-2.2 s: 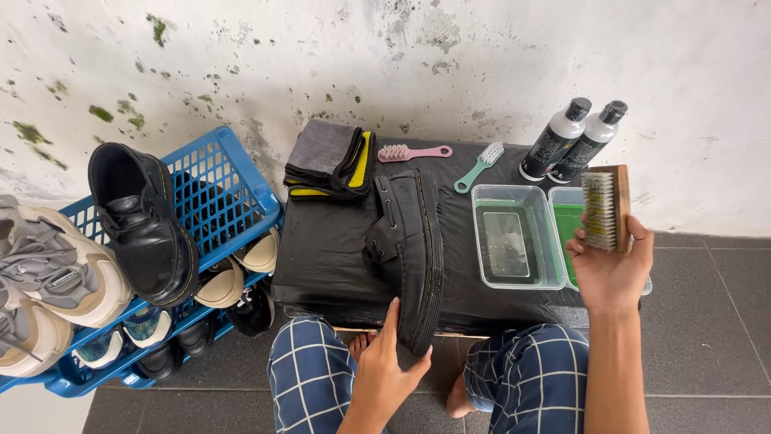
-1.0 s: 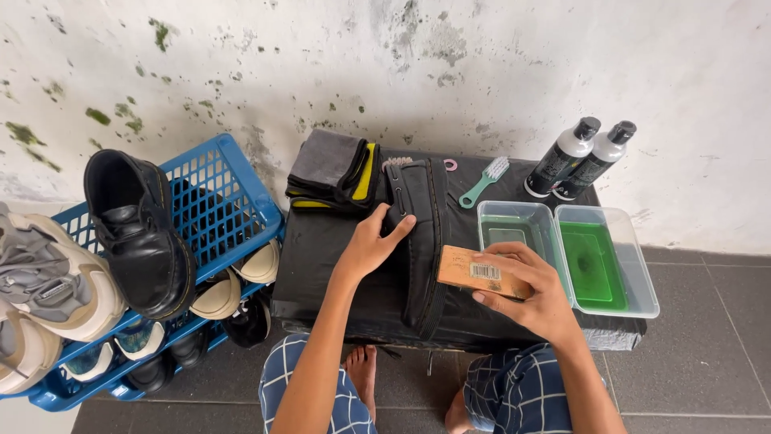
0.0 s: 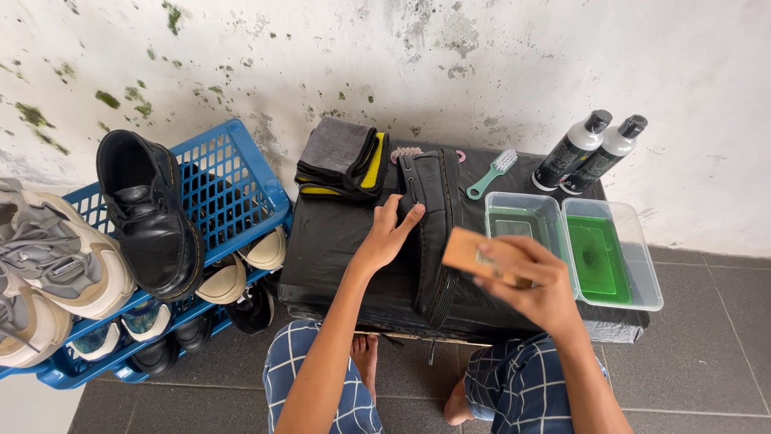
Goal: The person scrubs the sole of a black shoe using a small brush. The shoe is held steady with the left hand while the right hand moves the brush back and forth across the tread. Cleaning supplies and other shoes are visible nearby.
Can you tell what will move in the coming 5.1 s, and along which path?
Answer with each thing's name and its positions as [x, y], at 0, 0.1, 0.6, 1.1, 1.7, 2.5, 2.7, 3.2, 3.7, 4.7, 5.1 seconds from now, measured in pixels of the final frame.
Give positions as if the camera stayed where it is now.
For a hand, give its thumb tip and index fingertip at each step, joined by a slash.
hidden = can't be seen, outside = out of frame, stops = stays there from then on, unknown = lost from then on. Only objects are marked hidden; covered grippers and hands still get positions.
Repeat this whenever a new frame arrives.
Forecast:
wooden scrub brush: [487, 258] [483, 289] [480, 311] [477, 317] [479, 303] [473, 321] [485, 263] [478, 278] [470, 316] [482, 291] [484, 289]
right hand: [480, 279]/[482, 256] [476, 310]/[473, 286] [475, 337]/[471, 305] [475, 340]/[468, 310] [477, 327]/[485, 324] [472, 349]/[494, 352] [473, 280]/[478, 260] [470, 302]/[473, 272] [472, 339]/[477, 331] [476, 311]/[478, 294] [478, 314]/[479, 284]

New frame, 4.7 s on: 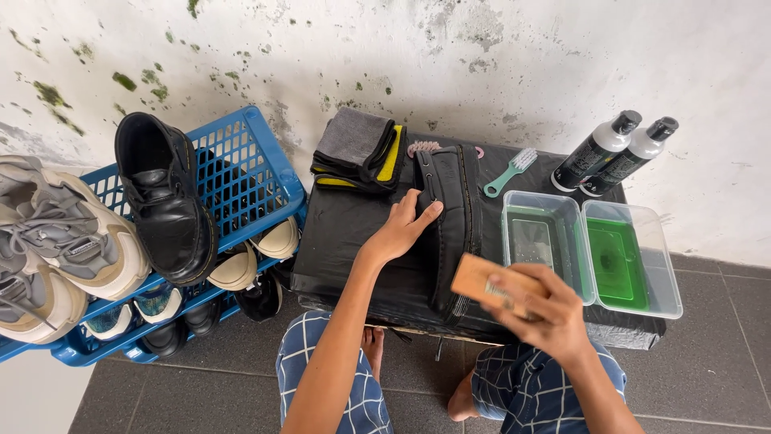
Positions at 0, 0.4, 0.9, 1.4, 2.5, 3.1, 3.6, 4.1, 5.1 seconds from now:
black boat shoe: [453, 229] [454, 229] [452, 229] [454, 228] [452, 219] [446, 242] [447, 258] stops
wooden scrub brush: [498, 287] [499, 285] [496, 284] [493, 287] [497, 220] [497, 279] [484, 283] [481, 189] [493, 201]
left hand: [437, 208]/[423, 201] [438, 207]/[426, 207] [437, 208]/[425, 207] [438, 206]/[425, 211] [423, 189]/[424, 179] [438, 202]/[424, 204] [425, 199]/[424, 229] stops
right hand: [490, 307]/[493, 290] [492, 310]/[495, 280] [489, 306]/[493, 278] [485, 307]/[486, 286] [485, 238]/[491, 207] [490, 305]/[477, 264] [483, 305]/[459, 273] [474, 202]/[465, 177] [482, 218]/[475, 188]

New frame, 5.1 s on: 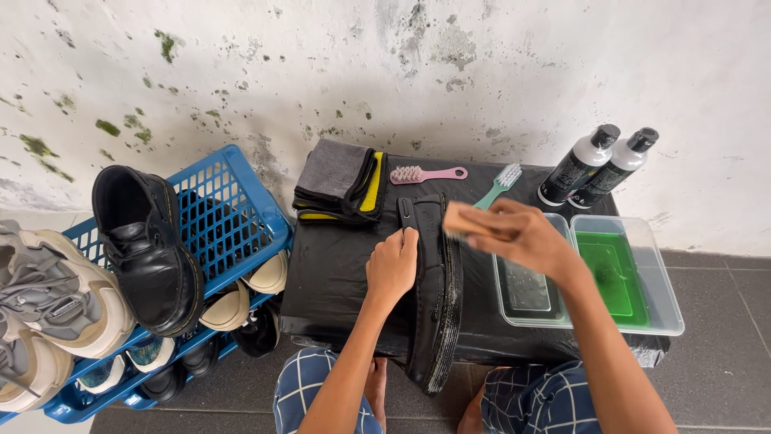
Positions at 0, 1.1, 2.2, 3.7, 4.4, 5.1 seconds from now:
wooden scrub brush: [482, 224] [481, 222] [484, 270] [476, 356] [471, 371] [480, 367]
right hand: [471, 242]/[463, 213] [471, 241]/[463, 209] [477, 294]/[463, 265] [469, 381]/[451, 350] [465, 395]/[455, 373] [476, 394]/[464, 361]

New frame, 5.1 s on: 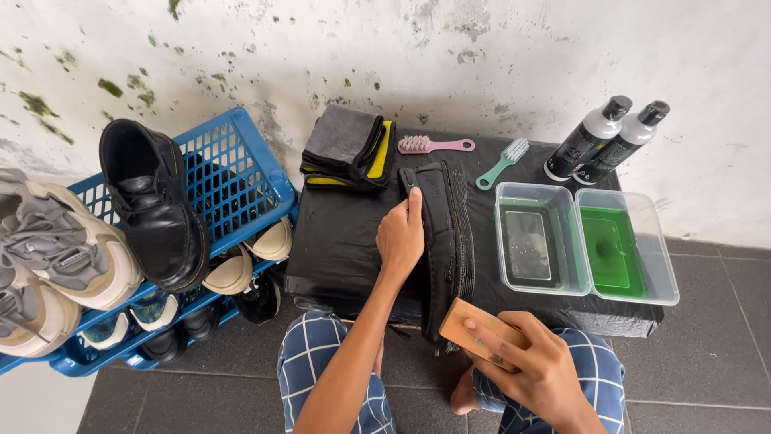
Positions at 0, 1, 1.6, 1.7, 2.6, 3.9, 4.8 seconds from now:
wooden scrub brush: [484, 336] [464, 392] [487, 340] [488, 313] [466, 364] [483, 306] [476, 200]
right hand: [478, 363]/[469, 330] [458, 403]/[452, 389] [486, 357]/[486, 360] [478, 336]/[475, 306] [458, 392]/[448, 362] [470, 329]/[478, 319] [469, 216]/[466, 186]

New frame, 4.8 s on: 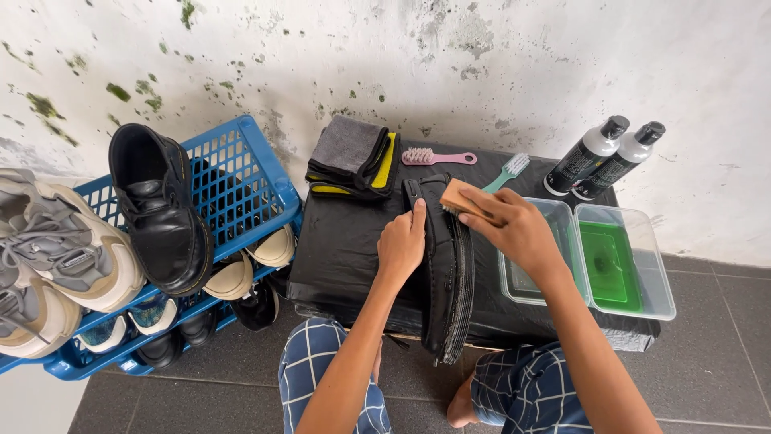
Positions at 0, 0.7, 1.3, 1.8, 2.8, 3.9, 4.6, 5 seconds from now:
wooden scrub brush: [476, 205] [475, 191] [491, 237] [491, 247] [479, 329] [491, 367] [491, 259] [480, 220]
right hand: [470, 220]/[466, 191] [465, 207]/[468, 180] [478, 258]/[480, 224] [476, 269]/[479, 257] [470, 352]/[468, 336] [485, 391]/[481, 356] [480, 276]/[477, 240] [472, 230]/[477, 203]

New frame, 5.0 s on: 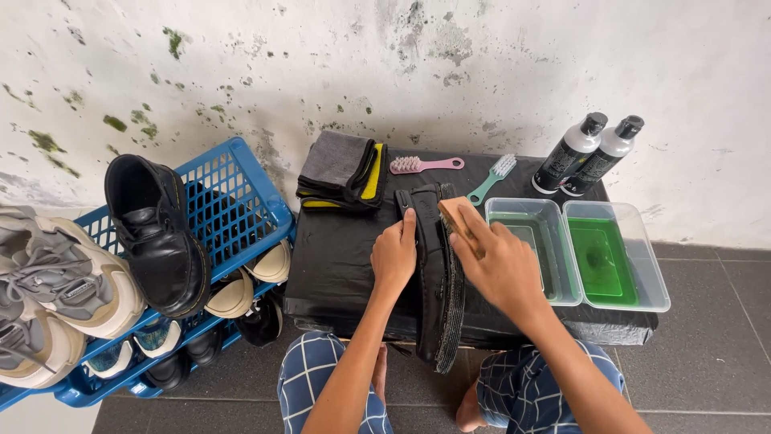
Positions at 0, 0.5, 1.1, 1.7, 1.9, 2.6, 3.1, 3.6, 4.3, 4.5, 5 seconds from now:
wooden scrub brush: [465, 227] [479, 367] [458, 195] [462, 227] [451, 191] [465, 220] [478, 241] [470, 228] [474, 242] [475, 229] [477, 223]
right hand: [457, 237]/[461, 209] [478, 385]/[473, 343] [450, 202]/[455, 178] [453, 237]/[458, 213] [448, 198]/[453, 178] [465, 236]/[458, 218] [468, 259]/[458, 231] [457, 245]/[451, 216] [463, 260]/[457, 227] [463, 246]/[461, 217] [464, 239]/[463, 210]

